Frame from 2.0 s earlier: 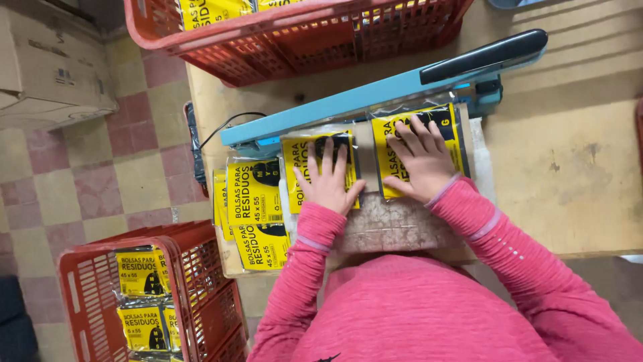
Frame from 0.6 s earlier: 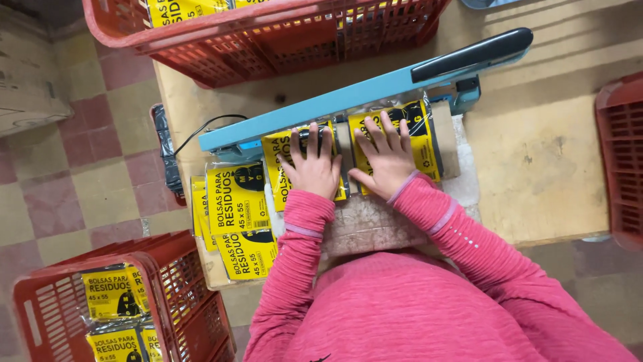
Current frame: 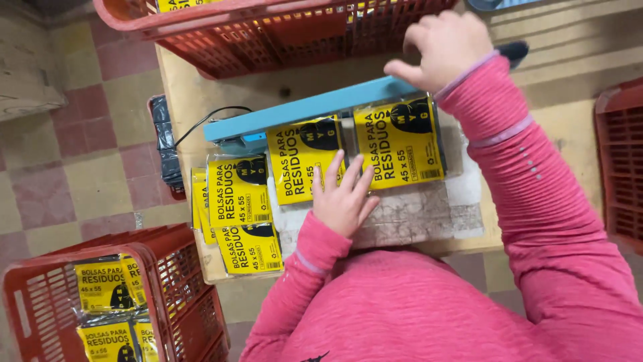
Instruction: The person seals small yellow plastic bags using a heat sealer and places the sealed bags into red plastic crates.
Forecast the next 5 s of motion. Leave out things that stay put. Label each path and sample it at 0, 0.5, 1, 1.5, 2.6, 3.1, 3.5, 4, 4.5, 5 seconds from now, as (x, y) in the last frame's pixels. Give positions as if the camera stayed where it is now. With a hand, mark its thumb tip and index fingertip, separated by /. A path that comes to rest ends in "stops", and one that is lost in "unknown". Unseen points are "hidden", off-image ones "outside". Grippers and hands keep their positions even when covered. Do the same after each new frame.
blue heat sealer with lever arm: (357, 98) (352, 108) (345, 108) (338, 105) (359, 82) stops
yellow packet of waste bags: (306, 159) (310, 158) (310, 158) (306, 165) (309, 167) (382, 158) hidden hidden hidden hidden
yellow packet of waste bags: (399, 143) (399, 143) (399, 143) (399, 143) (420, 155) (408, 197) (453, 195) (515, 193) stops
yellow packet of waste bags: (239, 190) (239, 190) (239, 190) (239, 190) (239, 190) (239, 190) (239, 182) (173, 236) (136, 345) (185, 307)
yellow packet of waste bags: (249, 248) (249, 248) (249, 248) (249, 248) (249, 248) (249, 248) (249, 248) (249, 248) (263, 233) (258, 281)
left hand: (378, 198)/(369, 167) (309, 222)/(300, 211) (284, 190)/(269, 181) (304, 179)/(270, 165) (289, 167)/(276, 161) (347, 185)/(348, 171) (227, 177)/(194, 179) (156, 249)/(136, 243) outside (138, 345)/(134, 343)
right hand: (390, 64)/(425, 55) (391, 97)/(416, 77) (386, 95)/(412, 75) (381, 94)/(407, 72) (459, 137)/(470, 133) (438, 163)/(450, 158) unknown

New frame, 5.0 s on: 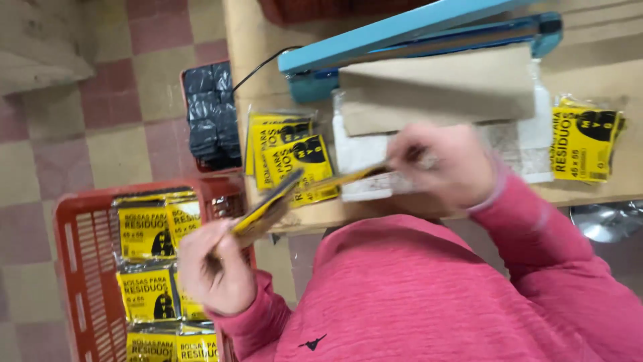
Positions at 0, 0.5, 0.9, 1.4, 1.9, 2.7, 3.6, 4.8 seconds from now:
blue heat sealer with lever arm: (412, 28) (412, 28) (412, 28) (412, 28) (412, 28) (431, 28) (412, 54) (410, 30)
yellow packet of waste bags: (266, 206) (377, 117) (366, 107) (374, 98) stops
yellow packet of waste bags: (347, 178) (466, 103) (466, 93) (467, 88) (461, 84) (467, 80) (467, 86) (459, 83)
left hand: (224, 233)/(221, 229) (344, 79)/(340, 76) (326, 80)/(316, 79) (406, 112)/(382, 78) (404, 110)/(382, 75) (475, 130)/(469, 84) (355, 149)/(346, 143) (354, 105)/(333, 93)
right hand: (395, 162)/(398, 155) (492, 57)/(504, 44) (503, 42)/(515, 22) (443, 112)/(466, 66) (435, 101)/(460, 56) outside (465, 30)/(481, 14) (469, 77)/(501, 62)

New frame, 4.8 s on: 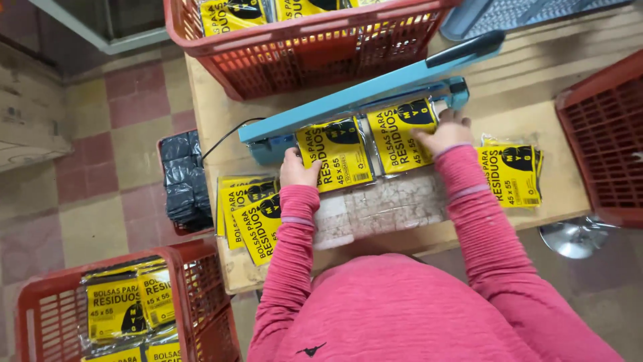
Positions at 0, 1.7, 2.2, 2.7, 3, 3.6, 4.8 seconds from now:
yellow packet of waste bags: (335, 154) hidden (498, 147) (517, 166) stops
yellow packet of waste bags: (261, 227) (272, 226) (268, 210) (256, 213) (250, 200) (338, 176) (327, 157)
yellow packet of waste bags: (249, 196) (249, 196) (251, 200) (254, 204) (256, 207) (400, 165) (397, 148)
left hand: (318, 161)/(298, 153) (253, 215)/(228, 221) (234, 186)/(225, 188) (223, 190)/(219, 192) (229, 206)/(223, 209) (304, 149)/(295, 152) (358, 190)/(359, 150)

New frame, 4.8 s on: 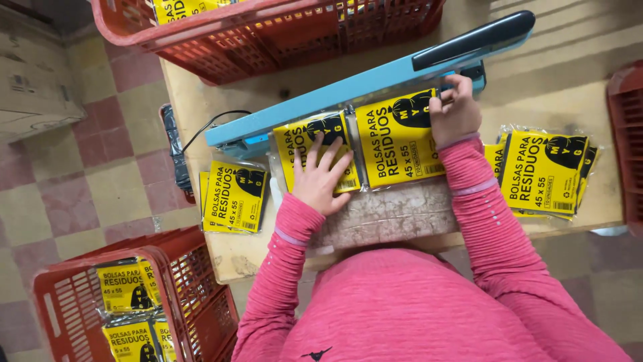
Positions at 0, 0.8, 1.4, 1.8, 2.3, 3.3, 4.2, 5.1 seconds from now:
blue heat sealer with lever arm: (367, 82) (360, 89) (350, 103) (343, 103) (339, 96) (344, 85) stops
yellow packet of waste bags: (316, 154) (319, 156) (322, 158) (322, 158) (320, 151) (317, 161) (400, 201) (484, 186)
yellow packet of waste bags: (401, 139) (401, 139) (401, 139) (401, 139) (401, 139) (368, 155) (407, 158) hidden
yellow packet of waste bags: (204, 196) (204, 196) (204, 196) (204, 196) (204, 196) (204, 196) (204, 196) (221, 203)
left hand: (347, 196)/(349, 152) (351, 210)/(352, 167) (290, 220)/(284, 206) (227, 185)/(208, 180) (306, 155)/(273, 148) (299, 152)/(299, 144) (388, 207)/(385, 191) (229, 184)/(194, 180)
right hand: (435, 98)/(450, 79) (426, 87)/(432, 80) (394, 84)/(420, 63) (404, 90)/(419, 68) (389, 76)/(410, 58) (372, 157)/(393, 133) (426, 198)/(457, 161) unknown

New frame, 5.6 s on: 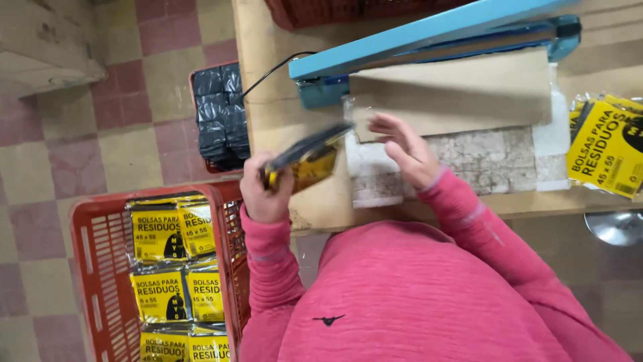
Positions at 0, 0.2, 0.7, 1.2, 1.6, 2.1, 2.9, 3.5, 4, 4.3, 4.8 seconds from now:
blue heat sealer with lever arm: (432, 35) (432, 35) (432, 35) (432, 35) (432, 35) (432, 35) (432, 35) (420, 50) (418, 49) (419, 50) (437, 33)
yellow packet of waste bags: (306, 163) (358, 172) (412, 161) (374, 133) (377, 115) (385, 104) (383, 104) (387, 97) (384, 95) (384, 98) (376, 106)
yellow packet of waste bags: (306, 148) (349, 157) (479, 146) (468, 116) (473, 102) (478, 100) (482, 86) stops
left hand: (289, 166)/(274, 155) (328, 174)/(303, 158) (376, 151)/(379, 144) (337, 93)/(338, 92) (343, 89)/(326, 82) (419, 120)/(401, 83) (419, 119)/(401, 83) (418, 135)/(403, 102) (411, 140)/(400, 117) (382, 119)/(355, 99) (366, 116)/(336, 99)
right hand: (386, 146)/(378, 120) (408, 140)/(390, 130) (547, 147)/(542, 147) (524, 55)/(520, 59) (507, 58)/(525, 35) (447, 117)/(460, 74) (448, 101)/(460, 61) (475, 36)/(496, 17) (473, 35)/(489, 18) (472, 34)/(490, 17) outside

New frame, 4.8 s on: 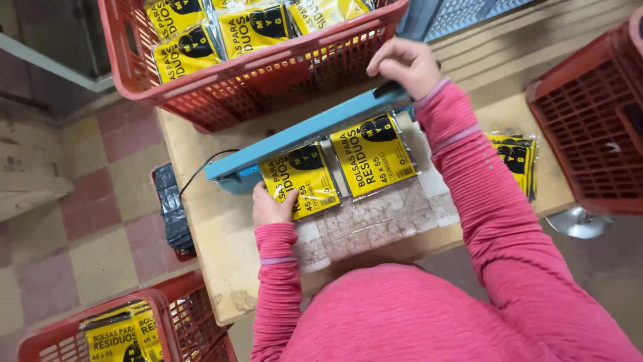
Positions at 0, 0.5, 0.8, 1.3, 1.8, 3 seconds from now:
yellow packet of waste bags: (299, 181) (300, 190) (303, 196) (472, 169) (476, 175) (518, 168)
yellow packet of waste bags: (373, 154) (368, 153) (357, 185) (483, 183) hidden hidden
left hand: (293, 192)/(263, 183) (283, 208)/(275, 203) (280, 212)/(272, 203) (444, 185)/(433, 155) (458, 151)/(422, 146) (492, 170)/(505, 125)
right hand: (381, 68)/(375, 71) (380, 149)/(404, 127) (353, 173)/(360, 161) (492, 184)/(512, 158) (501, 180)/(521, 173) (577, 186)/(567, 158)

